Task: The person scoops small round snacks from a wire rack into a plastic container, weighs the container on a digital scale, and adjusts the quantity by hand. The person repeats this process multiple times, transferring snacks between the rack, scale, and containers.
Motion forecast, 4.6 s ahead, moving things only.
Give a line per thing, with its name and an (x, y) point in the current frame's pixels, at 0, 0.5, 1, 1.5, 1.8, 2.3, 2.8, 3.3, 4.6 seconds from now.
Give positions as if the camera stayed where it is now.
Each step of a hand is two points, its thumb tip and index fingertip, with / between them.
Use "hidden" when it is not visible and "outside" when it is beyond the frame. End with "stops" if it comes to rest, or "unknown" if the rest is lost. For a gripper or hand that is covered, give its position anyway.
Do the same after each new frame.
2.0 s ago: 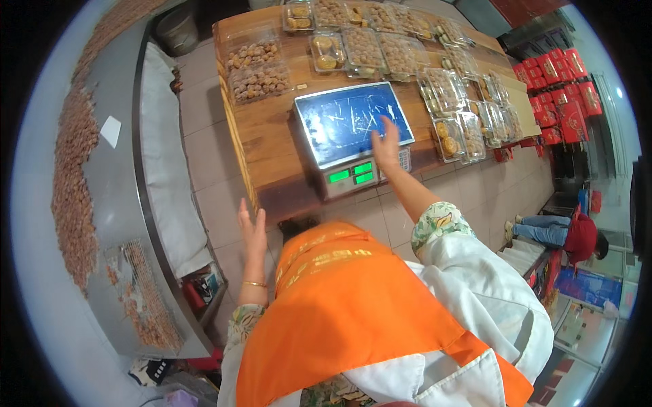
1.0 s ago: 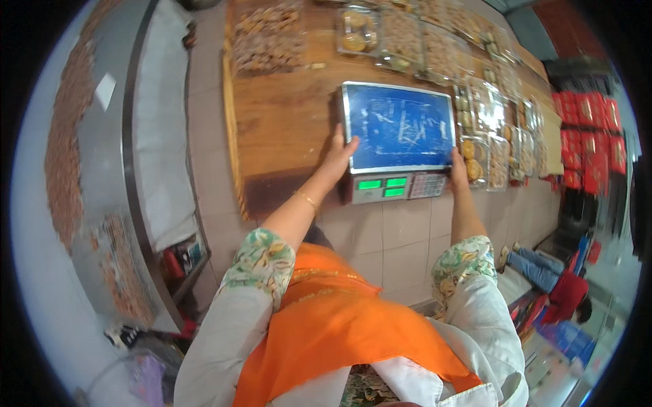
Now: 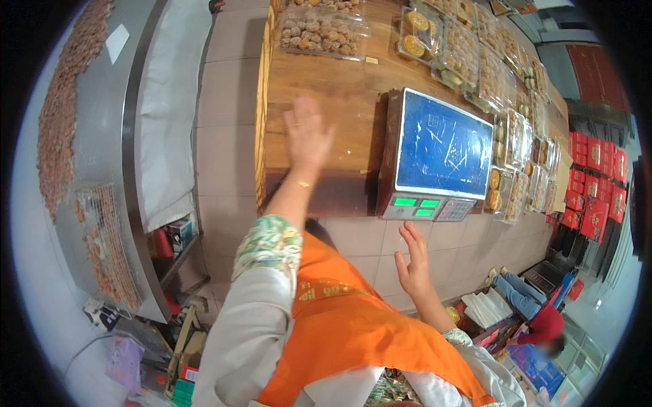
left hand: (330, 124)/(313, 99) (372, 96)/(367, 73) (370, 173)/(376, 152) (362, 185)/(359, 171) (336, 100)/(361, 91) (478, 91)/(455, 46) (211, 183)/(208, 173) (226, 322)/(213, 330) outside
right hand: (399, 254)/(402, 231) (408, 253)/(411, 237) (402, 248)/(400, 236) (399, 232)/(399, 212) (426, 147)/(432, 112) (451, 43)/(414, 35) (223, 175)/(212, 178) (256, 316)/(242, 309) (231, 377)/(226, 372)

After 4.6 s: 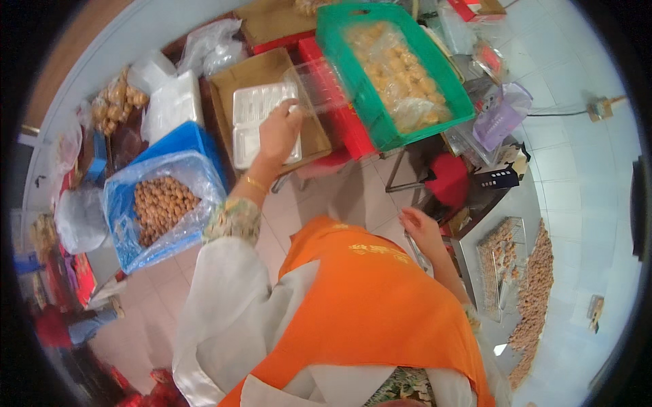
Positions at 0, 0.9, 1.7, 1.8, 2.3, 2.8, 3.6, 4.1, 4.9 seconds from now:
clear plastic clamshell container: (318, 86) (413, 117) (398, 135) (410, 125) (365, 120) (380, 137) (437, 170) (495, 223) (527, 233)
left hand: (299, 121)/(302, 115) (370, 127)/(370, 131) (384, 92)/(385, 87) (392, 69)/(394, 57) (364, 109)/(368, 93) (366, 136)/(383, 118) (400, 144)/(409, 145) (467, 196)/(474, 197) (500, 214)/(502, 209)
right hand: (403, 222)/(403, 211) (457, 112)/(454, 125) (451, 129)/(449, 105) (461, 121)/(459, 103) (415, 134)/(439, 119) (412, 188)/(403, 175) (423, 239)/(427, 225) (497, 305)/(501, 305) (493, 311)/(493, 312)

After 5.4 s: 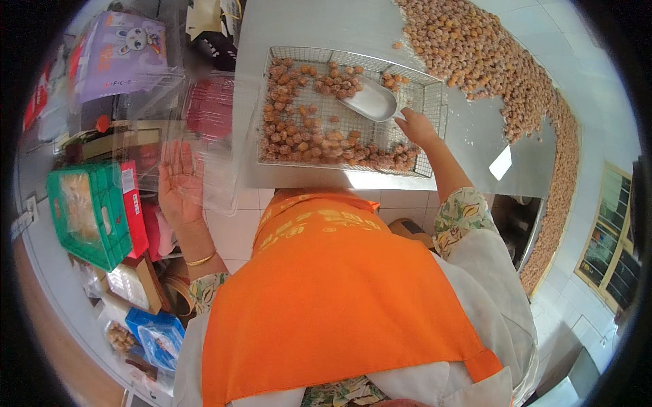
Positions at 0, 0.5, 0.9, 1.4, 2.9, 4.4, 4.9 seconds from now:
clear plastic clamshell container: (185, 137) (173, 148) (173, 146) (183, 140) (234, 145) (216, 145) (210, 142)
metal scoop: (370, 100) (332, 85) (310, 85) (305, 98) (282, 147) (360, 137) (312, 143)
portion of small round snacks: (339, 83) (314, 83) (306, 87) (302, 104) (271, 153) (242, 161) (236, 158)
scoopful of small round snacks: hidden hidden hidden hidden hidden (326, 150) (311, 146)
left hand: (159, 169)/(165, 145) (150, 180)/(155, 157) (155, 177)/(160, 156) (164, 167)/(170, 149) (214, 163)/(233, 140) (195, 176)/(207, 150) (191, 173)/(202, 144)
right hand: (396, 121)/(403, 117) (360, 91)/(369, 93) (339, 85)/(352, 88) (334, 91)/(342, 89) (323, 115)/(345, 109) (386, 125)/(394, 124) (340, 139)/(348, 139)

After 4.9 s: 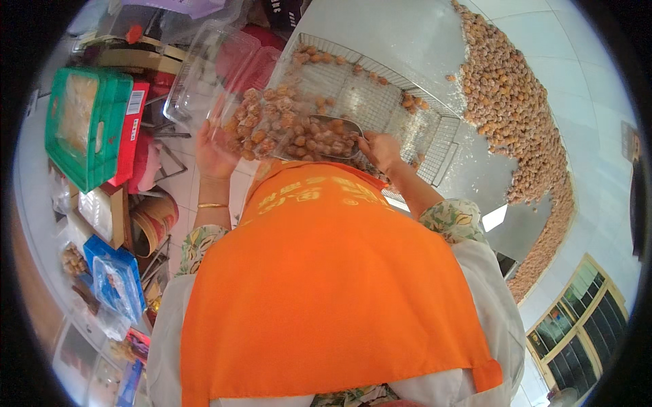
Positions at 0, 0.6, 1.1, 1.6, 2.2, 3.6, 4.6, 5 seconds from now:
clear plastic clamshell container: (236, 97) (210, 102) (238, 98) (351, 116) (367, 314) (329, 345) (331, 356) (331, 356)
metal scoop: (334, 136) (318, 122) (346, 121) (389, 219) (323, 330) (315, 350) (312, 360) (313, 370)
portion of small round snacks: (255, 122) (229, 122) (252, 119) (336, 132) (356, 310) (325, 341) (325, 355) (322, 356)
scoopful of small round snacks: (328, 136) (312, 121) (344, 119) (386, 213) (323, 321) (314, 344) (317, 347) hidden
left hand: (206, 121)/(228, 96) (182, 132)/(198, 107) (198, 123)/(221, 97) (311, 93)/(338, 90) (379, 300)/(381, 304) (347, 344)/(346, 343) (324, 351)/(335, 354) (317, 351)/(328, 356)
right hand: (359, 141)/(366, 144) (346, 129)/(352, 134) (375, 139)/(380, 144) (394, 253)/(390, 253) (311, 347)/(303, 343) (309, 362)/(304, 359) (309, 372)/(307, 371) (311, 380)/(308, 381)

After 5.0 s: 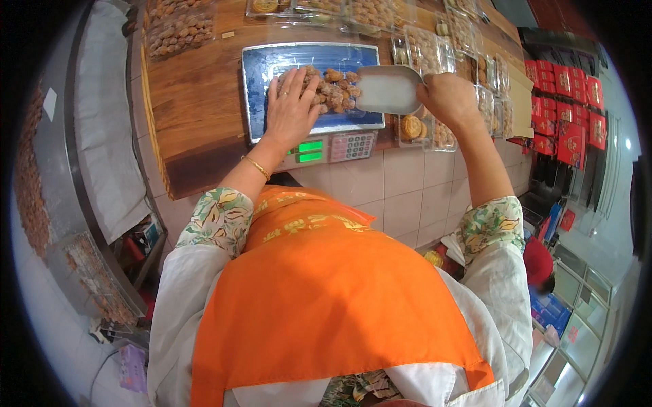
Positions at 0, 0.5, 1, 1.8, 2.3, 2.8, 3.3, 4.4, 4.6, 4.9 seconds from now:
metal scoop: (389, 90) (398, 90) (385, 97) (269, 97) (111, 225) (66, 256) (70, 248) (65, 223) (65, 213) (70, 216)
rectangular wire basket: (100, 280) (100, 280) (100, 280) (100, 280) (100, 280) (100, 280) (99, 278) (89, 263) stops
left hand: (317, 106)/(318, 78) (338, 99)/(344, 88) (315, 95)/(318, 72) (202, 226)/(193, 214) (144, 298)/(135, 299) (131, 330)/(130, 334) (133, 313)/(136, 313) (122, 298)/(122, 299) stops
right hand: (423, 88)/(433, 93) (436, 91)/(443, 97) (422, 98)/(431, 102) (309, 102)/(321, 106) (110, 214)/(119, 200) (57, 248)/(55, 245) (64, 243)/(65, 240) (55, 219)/(56, 216) (55, 212)/(55, 208) (58, 214)/(56, 207)

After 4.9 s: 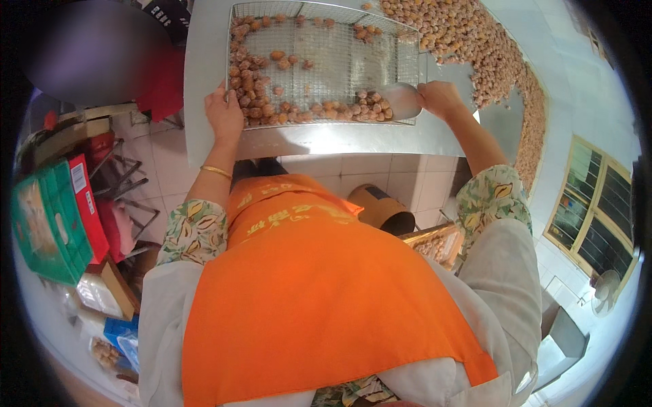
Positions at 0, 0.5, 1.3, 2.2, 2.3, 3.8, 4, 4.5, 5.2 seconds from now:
metal scoop: (398, 102) (369, 100) (306, 98) (375, 185) (378, 195) (359, 324) (357, 326) (362, 329) (363, 332)
portion of small round snacks: hidden hidden hidden (399, 335) (399, 335) (384, 320) (382, 319) (379, 314) (379, 314)
scoopful of small round snacks: (367, 107) (336, 101) (300, 96) (382, 188) (386, 198) (366, 312) (364, 315) (370, 321) (371, 325)
left hand: (231, 92)/(224, 82) (230, 94)/(223, 86) (235, 89)/(224, 86) (276, 123)/(277, 106) (276, 127)/(277, 110) (372, 312)/(380, 315) (373, 311)/(380, 315) (390, 307)/(401, 303) (368, 289)/(371, 285)
right hand: (420, 95)/(425, 97) (396, 95)/(402, 97) (338, 97)/(343, 101) (385, 219)/(377, 219) (385, 228)/(376, 227) (352, 339)/(345, 338) (350, 340)/(343, 338) (355, 343)/(348, 341) (358, 345)/(352, 343)

